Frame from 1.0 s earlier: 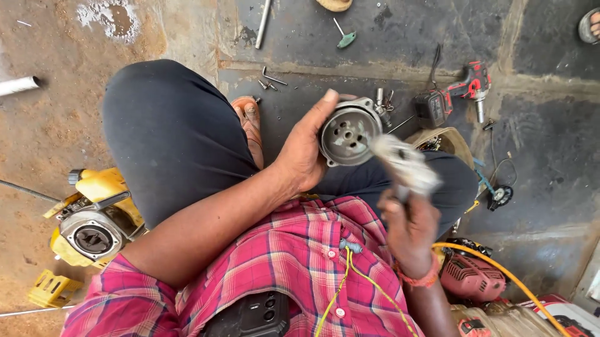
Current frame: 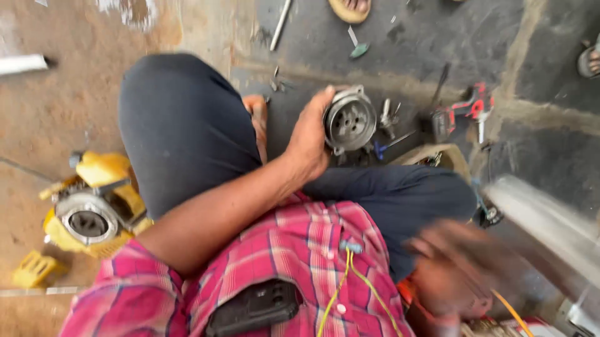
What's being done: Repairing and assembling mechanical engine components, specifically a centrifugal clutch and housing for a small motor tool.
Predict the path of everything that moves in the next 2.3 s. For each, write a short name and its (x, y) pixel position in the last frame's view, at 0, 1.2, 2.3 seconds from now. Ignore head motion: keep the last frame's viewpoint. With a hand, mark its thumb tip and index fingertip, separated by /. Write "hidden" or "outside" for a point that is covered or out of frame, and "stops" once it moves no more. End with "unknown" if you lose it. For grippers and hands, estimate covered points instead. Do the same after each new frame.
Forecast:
metal hammer: (544, 234) (443, 227) (566, 324)
right hand: (410, 222)/(418, 210) (396, 224)/(388, 214) (432, 244)/(430, 232)

